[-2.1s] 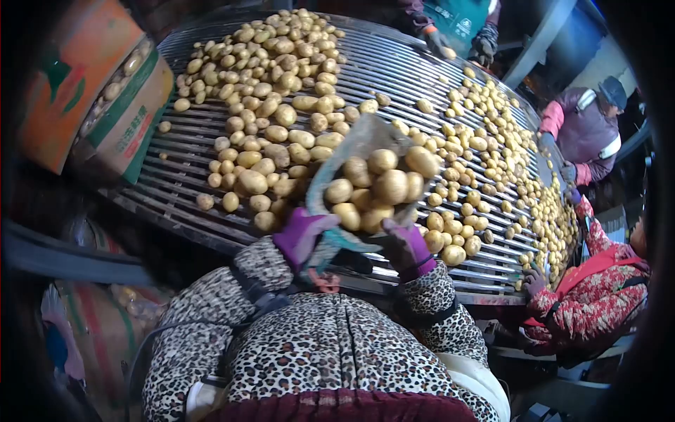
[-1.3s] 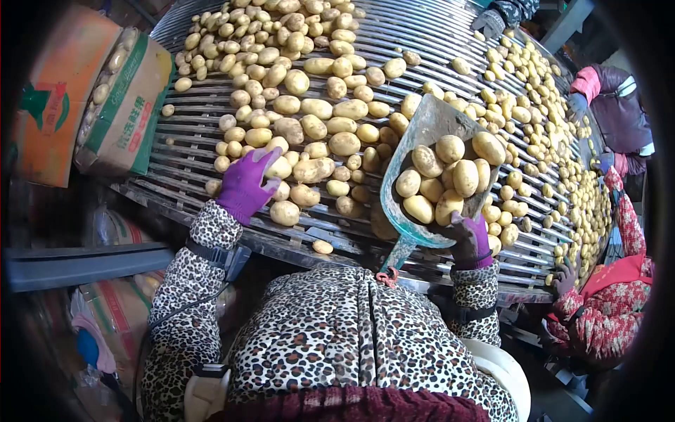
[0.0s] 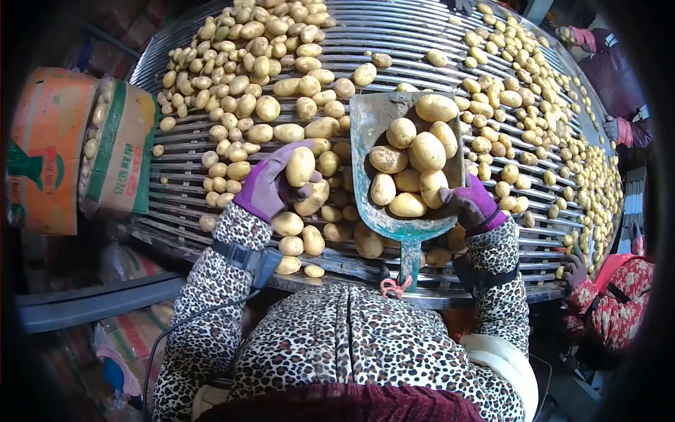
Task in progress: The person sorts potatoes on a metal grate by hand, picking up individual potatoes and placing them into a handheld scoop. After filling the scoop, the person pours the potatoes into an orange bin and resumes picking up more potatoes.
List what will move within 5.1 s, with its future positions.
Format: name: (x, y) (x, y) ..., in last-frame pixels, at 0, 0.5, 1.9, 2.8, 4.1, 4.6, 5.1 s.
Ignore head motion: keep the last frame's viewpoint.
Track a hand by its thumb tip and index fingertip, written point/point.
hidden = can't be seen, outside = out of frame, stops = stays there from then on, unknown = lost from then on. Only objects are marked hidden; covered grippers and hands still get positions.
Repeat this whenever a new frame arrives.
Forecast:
teal metal scoop: (407, 169) (405, 168) (400, 168) (402, 169) (404, 169) (406, 169) (421, 161)
smooth oval yellow potato: (301, 167) (410, 201) (393, 205) (401, 205) (402, 205) (405, 204) (417, 194)
long pale potato: (289, 133) (289, 133) (363, 138) (362, 141) (365, 134) (363, 134) (385, 130)
plump speckled potato: hidden hidden (422, 219) (423, 218) (425, 213) (423, 213) (438, 210)
yellow potato with dark spots: hidden hidden (250, 216) (391, 215) (390, 215) (387, 216) (406, 212)
oblong yellow potato: (287, 223) (287, 223) (287, 223) (287, 223) (287, 223) (289, 203) (414, 172)
left hand: (295, 157)/(310, 145) (323, 150)/(328, 130) (238, 184)/(238, 159) (345, 208)/(353, 182) (276, 223)/(280, 203) (281, 194)/(299, 172) (224, 152)/(225, 135)
right hand: (441, 190)/(432, 166) (441, 193)/(431, 165) (438, 195)/(427, 171) (438, 197)/(427, 170) (440, 192)/(434, 180) (439, 191)/(430, 180) (454, 188)/(445, 173)

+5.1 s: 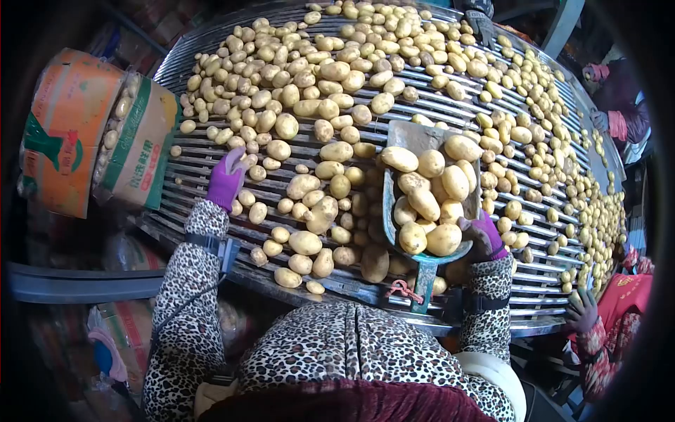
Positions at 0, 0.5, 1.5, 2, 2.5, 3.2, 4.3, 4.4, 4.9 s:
yellow potato with dark spots: (412, 238) (406, 240) (416, 246) (414, 246) (409, 246) (404, 247) stops
rounded yellow potato: (278, 150) (305, 156) (405, 200) (403, 199) (402, 200) (400, 202) stops
tan oval potato: hidden hidden hidden (292, 166) (309, 161) (426, 134) (411, 141) stops
small yellow potato: hidden hidden hidden hidden (309, 122) hidden (295, 136) (299, 140) (359, 178)
left hand: (245, 165)/(247, 148) (316, 169)/(315, 143) (287, 177)/(291, 143) (270, 176)/(276, 157) (308, 161)/(318, 154) (391, 133)/(402, 106) (300, 141)/(300, 126) (301, 150)/(303, 127) (307, 158)/(310, 128)

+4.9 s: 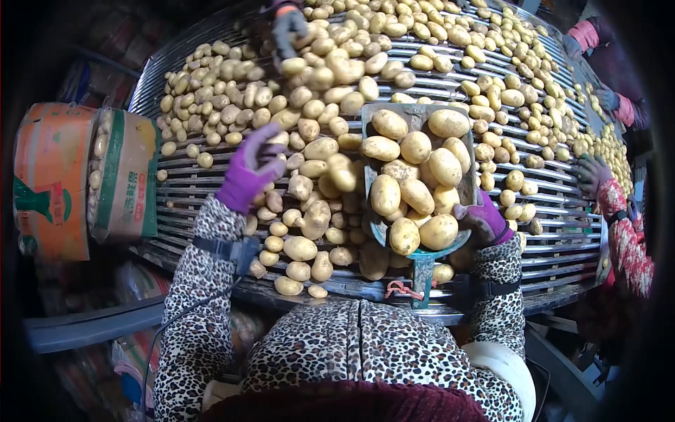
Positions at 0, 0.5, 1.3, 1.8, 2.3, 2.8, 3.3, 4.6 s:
teal metal scoop: (419, 181) (419, 183) (418, 182) (414, 177) (415, 178) (414, 174) (422, 177) (451, 181)
long pale potato: (381, 148) (380, 148) (376, 151) (377, 152) (379, 152) (379, 151) (380, 150) (415, 132)
plump speckled potato: (439, 231) (437, 230) (436, 233) (439, 235) (439, 234) (438, 234) (439, 232) (447, 216)
yellow potato with dark spots: (404, 236) (403, 234) (401, 240) (403, 241) (404, 242) (403, 241) (405, 238) (414, 212)
oblong yellow potato: (418, 196) (417, 195) (413, 199) (416, 201) (416, 200) (416, 199) (417, 198) (440, 186)
rounded yellow potato: (385, 195) (383, 193) (381, 199) (384, 201) (386, 202) (383, 200) (384, 198) (407, 169)
tan oval potato: (389, 124) (389, 124) (385, 126) (385, 127) (386, 126) (387, 125) (390, 125) (432, 117)
oblong yellow potato: (321, 149) (321, 149) (403, 167) (411, 176) (412, 175) (408, 177) (402, 174) (419, 132)
left hand: (282, 163)/(280, 131) (285, 174)/(286, 152) (365, 152)/(372, 115) (299, 118)/(283, 88) (301, 177)/(312, 159) (275, 120)/(295, 96) (274, 137)/(288, 114) (367, 219)/(360, 173)
right hand: (457, 210)/(447, 178) (458, 209)/(446, 177) (455, 212)/(446, 177) (455, 213)/(447, 180) (457, 211)/(447, 182) (458, 208)/(446, 176) (461, 209)/(445, 173) (463, 205)/(462, 200)

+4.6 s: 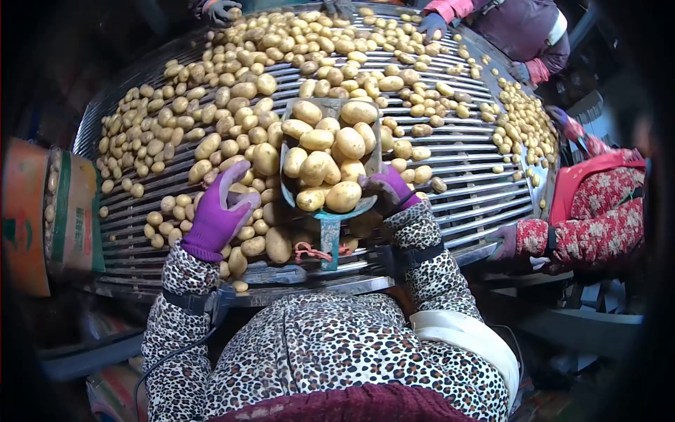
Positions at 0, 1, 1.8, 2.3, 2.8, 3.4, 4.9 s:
teal metal scoop: (331, 158) (488, 151) (500, 150) (493, 151) stops
left hand: (254, 200)/(245, 164) (207, 219)/(203, 203) (191, 229)/(185, 215) (171, 250)/(157, 234) (169, 219)/(147, 205) (187, 246)/(174, 224) (205, 273)/(193, 254)
right hand: (354, 182)/(356, 180) (490, 167)/(491, 168) (499, 162)/(497, 166) (501, 171)/(493, 175) (454, 185)/(446, 167) (412, 211)/(408, 198) (293, 261)/(276, 256)

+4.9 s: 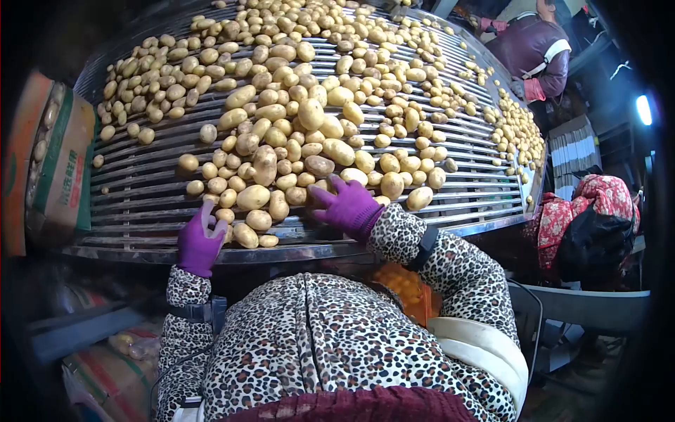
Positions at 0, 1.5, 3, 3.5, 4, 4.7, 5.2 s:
teal metal scoop: (497, 142) (497, 142) (497, 142) (497, 142) (469, 152) (414, 97) (222, 139)
left hand: (224, 223)/(211, 202) (221, 220)/(210, 198) (238, 193)/(238, 170) (227, 207)/(224, 184) (234, 202)/(232, 180) (312, 194)/(295, 149) (195, 201)/(208, 192)
right hand: (331, 212)/(314, 206) (488, 163)/(482, 162) (479, 237)/(487, 222) (497, 185)/(480, 184) (486, 181)/(499, 174) (423, 161)/(420, 155) (433, 195)/(434, 177)

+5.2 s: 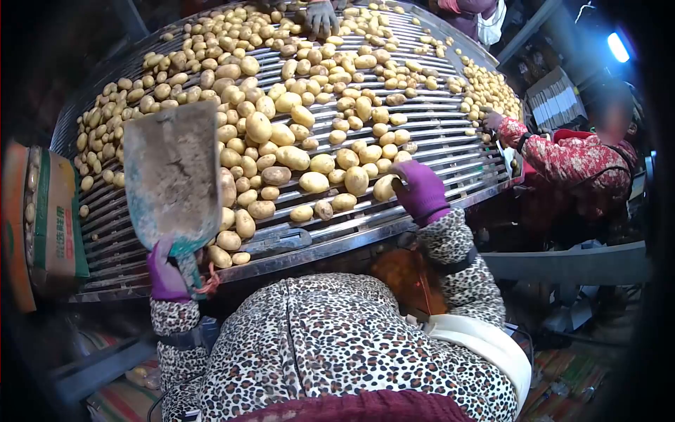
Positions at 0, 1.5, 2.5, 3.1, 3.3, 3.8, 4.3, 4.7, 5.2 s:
teal metal scoop: (174, 177) (234, 160) (138, 207) (144, 184) (145, 184) (158, 184) (152, 201) (155, 178) (204, 152)
large smooth oval potato: (386, 187) (386, 211) (334, 209) stops
large round blemished potato: (356, 180) (356, 180) (345, 180) (312, 176) (309, 175) (314, 185) (162, 239) (162, 228) (194, 225)
oval golden potato: hidden hidden (358, 105) (358, 105) (358, 105) (358, 105) (358, 105) (360, 101) (201, 202)
left hand: (164, 237)/(174, 227) (187, 221)/(201, 217) (147, 255)/(152, 246) (149, 240)/(156, 233) (149, 241)/(155, 233) (155, 244)/(159, 234) (159, 262)/(158, 253) (158, 256)/(153, 243) (193, 238)/(190, 225)
right hand: (392, 185)/(388, 166) (410, 193)/(389, 176) (336, 192)/(349, 175) (321, 178)/(303, 149) (322, 167)/(301, 150) (324, 178)/(304, 158) (263, 196)/(251, 178) (351, 106)/(364, 98) (334, 89)/(334, 85)

